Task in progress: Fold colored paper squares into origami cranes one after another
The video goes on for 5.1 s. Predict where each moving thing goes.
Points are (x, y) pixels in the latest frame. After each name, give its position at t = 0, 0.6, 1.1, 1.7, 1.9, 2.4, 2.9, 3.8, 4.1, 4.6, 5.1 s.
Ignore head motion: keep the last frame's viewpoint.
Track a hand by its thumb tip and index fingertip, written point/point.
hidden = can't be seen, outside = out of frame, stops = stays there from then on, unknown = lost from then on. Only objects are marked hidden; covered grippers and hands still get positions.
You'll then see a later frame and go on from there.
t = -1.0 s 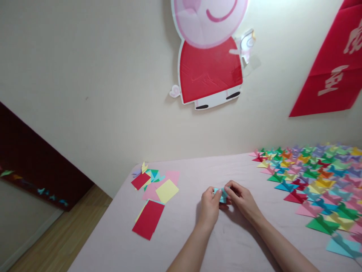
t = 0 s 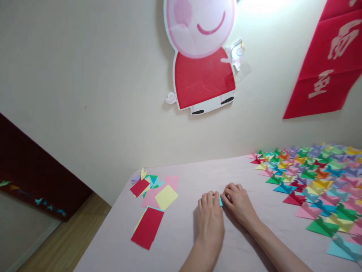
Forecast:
light blue origami paper: (220, 201) (222, 203) (222, 203) (217, 203) (217, 203) (223, 214) (222, 213) (220, 215) (219, 213) (220, 214) (217, 212)
left hand: (217, 206)/(218, 193) (232, 224)/(222, 201) (233, 224)/(221, 201) (227, 225)/(216, 203) (218, 216)/(217, 204) (216, 213)/(219, 205) (214, 213)/(220, 215) (215, 214)/(219, 215) (212, 209)/(216, 212) (214, 209)/(217, 210) (212, 206)/(215, 209)
right hand: (222, 193)/(224, 199) (225, 194)/(224, 192) (226, 191)/(224, 191) (225, 193)/(221, 191) (227, 199)/(217, 197) (222, 201)/(225, 205) (231, 222)/(225, 221) (224, 211)/(222, 215) (227, 207)/(225, 211) (224, 206)/(224, 210) (221, 205)/(221, 208)

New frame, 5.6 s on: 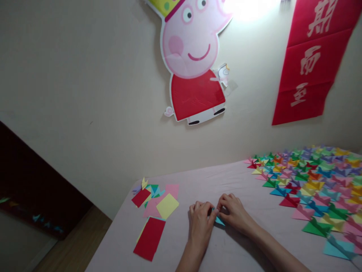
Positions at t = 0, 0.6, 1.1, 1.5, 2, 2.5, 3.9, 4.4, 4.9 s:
light blue origami paper: (218, 218) (220, 219) (216, 213) (216, 214) (219, 212) stops
left hand: (214, 209)/(216, 213) (213, 209)/(216, 214) (213, 215)/(212, 205) (213, 218)/(211, 205) (215, 218)/(212, 205) (230, 238)/(221, 217) stops
right hand: (220, 212)/(218, 213) (223, 213)/(220, 214) (221, 208)/(221, 212) (220, 211)/(213, 211) (223, 212)/(217, 213) (218, 210)/(214, 208) (221, 205)/(217, 208) (218, 204)/(220, 208) (218, 202)/(222, 208)

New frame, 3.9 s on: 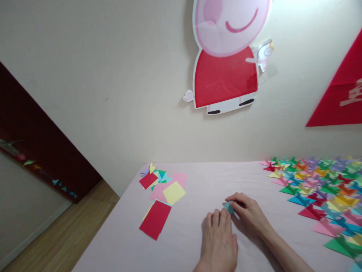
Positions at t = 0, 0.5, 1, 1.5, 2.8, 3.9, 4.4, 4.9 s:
light blue origami paper: (228, 209) (230, 209) (229, 208) (229, 208) (228, 208) (232, 216) (232, 215) (230, 217)
left hand: (238, 235)/(229, 212) (238, 234)/(229, 212) (238, 234)/(230, 211) (239, 234)/(231, 211) (238, 234)/(231, 211) (245, 247)/(232, 219) (240, 240)/(235, 221) (241, 245)/(234, 220)
right hand: (231, 202)/(226, 203) (227, 200)/(229, 205) (227, 198)/(230, 204) (227, 198)/(231, 203) (231, 200)/(230, 192) (244, 214)/(239, 213) (242, 212)/(235, 214) (249, 230)/(232, 219)

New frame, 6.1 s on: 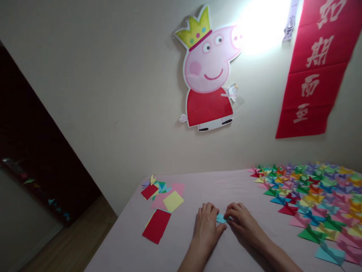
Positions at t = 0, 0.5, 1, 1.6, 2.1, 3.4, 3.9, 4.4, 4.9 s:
light blue origami paper: (221, 218) (220, 218) (222, 218) (222, 217) (223, 218) (224, 221) (222, 222) (226, 224) (226, 223)
left hand: (224, 224)/(221, 215) (223, 220)/(221, 216) (226, 223)/(225, 215) (220, 219)/(223, 216) (220, 219)/(222, 216) (225, 221)/(223, 223) stops

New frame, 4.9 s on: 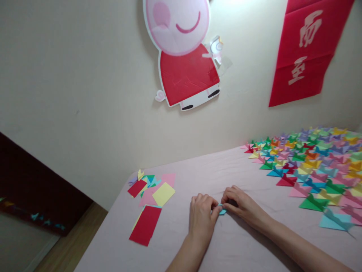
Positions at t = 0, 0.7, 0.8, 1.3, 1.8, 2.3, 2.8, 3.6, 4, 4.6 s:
light blue origami paper: (222, 209) (222, 210) (222, 209) (223, 210) (222, 209) (221, 209) (221, 208) (223, 208) (224, 209) (215, 194)
left hand: (219, 205)/(218, 209) (219, 202)/(219, 208) (218, 202)/(218, 208) (219, 204)/(219, 207) (217, 203)/(218, 207) (218, 203)/(219, 208) (219, 206)/(218, 208) (219, 203)/(219, 208) (222, 205)/(222, 210) (208, 195)/(210, 201)
right hand: (221, 203)/(225, 209) (220, 200)/(223, 208) (221, 199)/(223, 207) (222, 200)/(224, 207) (228, 194)/(231, 202) (224, 204)/(227, 209) (223, 203)/(224, 206) (223, 201)/(228, 206) (223, 201)/(228, 207) (212, 198)/(215, 203)

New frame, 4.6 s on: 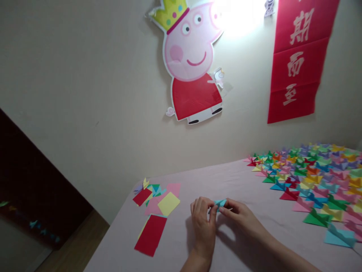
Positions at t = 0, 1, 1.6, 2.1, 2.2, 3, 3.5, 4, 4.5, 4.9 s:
left hand: (213, 205)/(215, 211) (220, 208)/(220, 215) (219, 207)/(219, 213) (219, 207)/(220, 211) (218, 208)/(219, 212) (217, 205)/(215, 213) stops
right hand: (217, 208)/(220, 214) (219, 202)/(220, 207) (219, 202)/(221, 206) (218, 204)/(220, 207) (218, 204)/(220, 207) (216, 206)/(219, 209) (218, 204)/(222, 211) stops

